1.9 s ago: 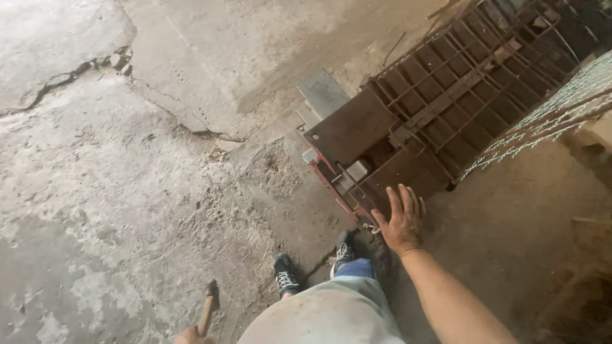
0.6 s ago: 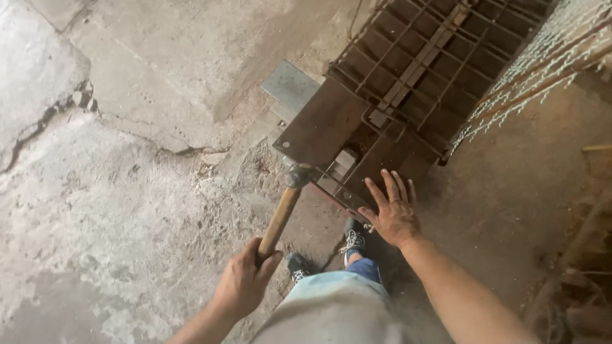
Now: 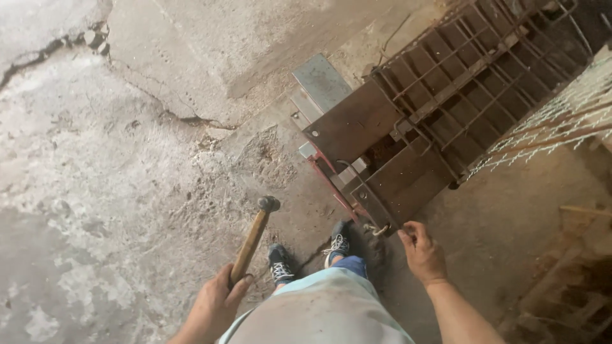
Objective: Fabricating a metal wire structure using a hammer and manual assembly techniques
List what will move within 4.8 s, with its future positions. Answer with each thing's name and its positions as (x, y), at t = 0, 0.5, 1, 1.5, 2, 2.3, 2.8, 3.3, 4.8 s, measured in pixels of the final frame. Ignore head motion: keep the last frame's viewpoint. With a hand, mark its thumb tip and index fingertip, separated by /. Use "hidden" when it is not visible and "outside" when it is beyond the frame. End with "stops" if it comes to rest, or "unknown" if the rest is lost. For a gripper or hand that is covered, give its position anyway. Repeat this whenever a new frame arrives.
wooden-handled hammer: (251, 244) (251, 251) (262, 252) (269, 247) (281, 219) (274, 193) (244, 175) (263, 170) (282, 143)
short metal rod with hooked end: (377, 200) (383, 196) (382, 193) (354, 205) (355, 199) (352, 193) (339, 193) (340, 191) (344, 197)
left hand: (249, 280)/(240, 287) (247, 287)/(244, 288) (256, 287)/(251, 284) (262, 284)/(255, 282) (271, 255)/(260, 258) (255, 224)/(247, 222) (220, 196)/(218, 191) (239, 189)/(235, 188) (259, 162)/(248, 162)
right hand: (402, 234)/(408, 228) (412, 222)/(417, 218) (409, 215)/(418, 221) (363, 235)/(359, 235) (360, 232)/(358, 221) (357, 225)/(349, 217) (333, 215)/(348, 211) (337, 213)/(346, 217) (346, 222)/(345, 237)

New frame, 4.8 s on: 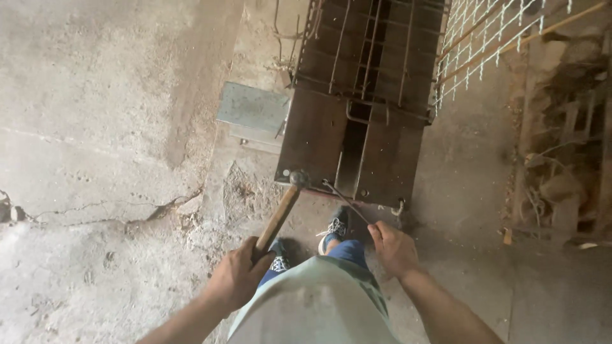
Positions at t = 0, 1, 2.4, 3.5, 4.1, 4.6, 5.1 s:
wooden-handled hammer: (276, 221) (318, 221) (309, 235) (303, 225) (268, 254) (247, 283) (270, 245)
short metal rod with hooked end: (354, 208) (357, 210) (352, 206) (352, 210) (365, 212) (366, 207) (386, 222)
left hand: (272, 256)/(262, 262) (307, 250)/(298, 249) (293, 267)/(283, 269) (289, 259)/(277, 264) (262, 289)/(248, 296) (246, 318)/(235, 320) (255, 271)/(246, 261)
right hand: (371, 229)/(379, 240) (364, 222)/(375, 236) (365, 217)/(373, 225) (361, 231)/(368, 231) (379, 238)/(381, 232) (388, 240)/(385, 233) (405, 253)/(400, 247)

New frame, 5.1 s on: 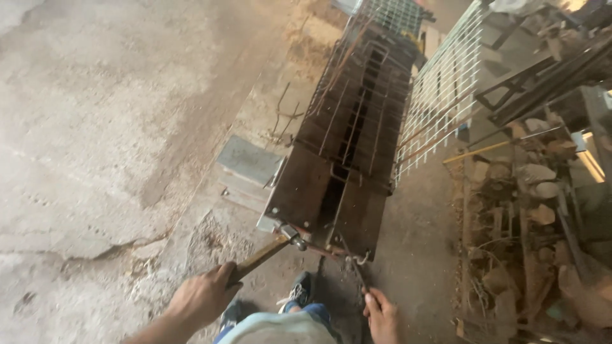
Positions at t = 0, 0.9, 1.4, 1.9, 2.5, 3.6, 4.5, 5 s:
wooden-handled hammer: (260, 258) (270, 220) (271, 221) (273, 221) (284, 209) (310, 198) stops
short metal rod with hooked end: (356, 267) (359, 232) (332, 212) (303, 190) (275, 202) (278, 182) (222, 99) (247, 63)
left hand: (241, 284)/(232, 275) (259, 231)/(256, 213) (230, 225)/(237, 219) (231, 224)/(232, 218) (247, 201)/(244, 194) (172, 170)/(173, 168) (207, 93)/(215, 91) (238, 70)/(238, 71)
right hand: (370, 295)/(366, 292) (380, 251)/(374, 246) unknown

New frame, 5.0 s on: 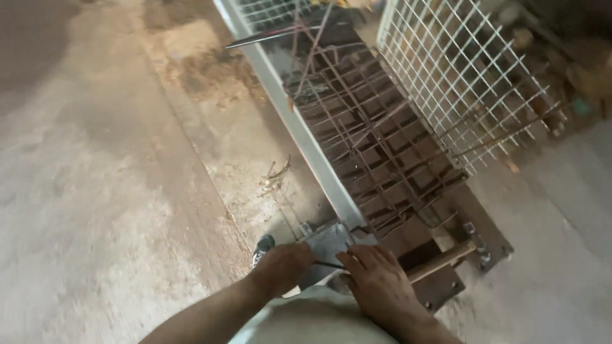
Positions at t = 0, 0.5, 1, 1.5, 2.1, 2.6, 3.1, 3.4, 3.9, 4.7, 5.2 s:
short metal rod with hooked end: (327, 265) (304, 138) (335, 110) (347, 101) (345, 101) (344, 101) (347, 103) (348, 100) (343, 99) (350, 111) (353, 113)
left hand: (311, 267)/(310, 266) (298, 144)/(297, 145) (329, 120)/(326, 122) (336, 106)/(337, 103) (336, 105)/(337, 105) (336, 105)/(336, 106) (336, 108)/(337, 105) (338, 103)/(336, 105) (335, 102)/(336, 103) (340, 114)/(347, 111) (341, 115)/(349, 112)
right hand: (343, 276)/(339, 258) (342, 259)/(343, 252) (367, 289)/(366, 283) (321, 227)/(327, 218) (323, 213)/(329, 209) (316, 209)/(323, 207) (310, 203)/(316, 202) (307, 200)/(314, 199) (305, 199)/(312, 199) (306, 209)/(312, 209) (305, 208)/(311, 207)

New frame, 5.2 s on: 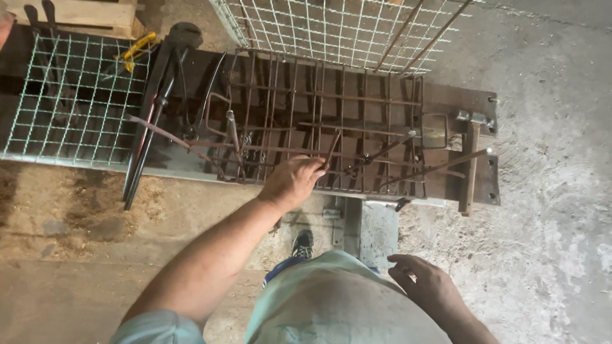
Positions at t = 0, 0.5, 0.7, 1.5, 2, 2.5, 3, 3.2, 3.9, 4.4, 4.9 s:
short metal rod with hooked end: (329, 158) (326, 158) (323, 158) (315, 161) (318, 157) (313, 162) (314, 158) (309, 156) (307, 160) (316, 155) (317, 156)
left hand: (321, 170)/(326, 161) (320, 172)/(326, 163) (318, 172)/(322, 166) (317, 167)/(315, 164) (317, 168)/(317, 162) (312, 169)/(312, 164) (311, 167)/(312, 164) (316, 166)/(313, 163) (317, 171)/(315, 169) (314, 163)/(312, 162) (309, 164)/(308, 164)
right hand: (392, 272)/(389, 261) (389, 270)/(387, 258) (389, 268)/(387, 258) (388, 264)/(386, 254) (387, 261)/(385, 251) (384, 263)/(382, 252) (391, 267)/(389, 254) (399, 268)/(397, 257) (429, 279)/(426, 265) (360, 276)/(359, 260) (347, 271)/(348, 260)

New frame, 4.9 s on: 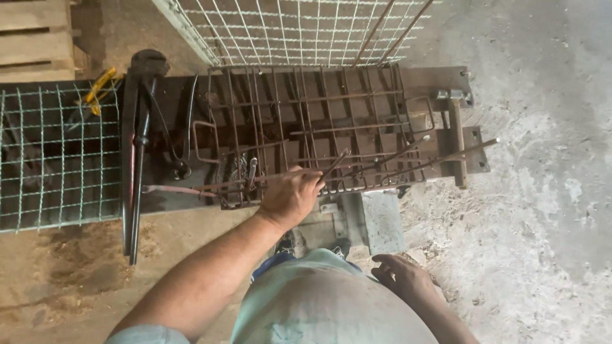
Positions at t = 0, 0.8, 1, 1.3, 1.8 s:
right hand: (377, 272)/(374, 261) (370, 274)/(368, 261) (370, 276)/(368, 263) (369, 278)/(368, 266) (363, 279)/(362, 265)

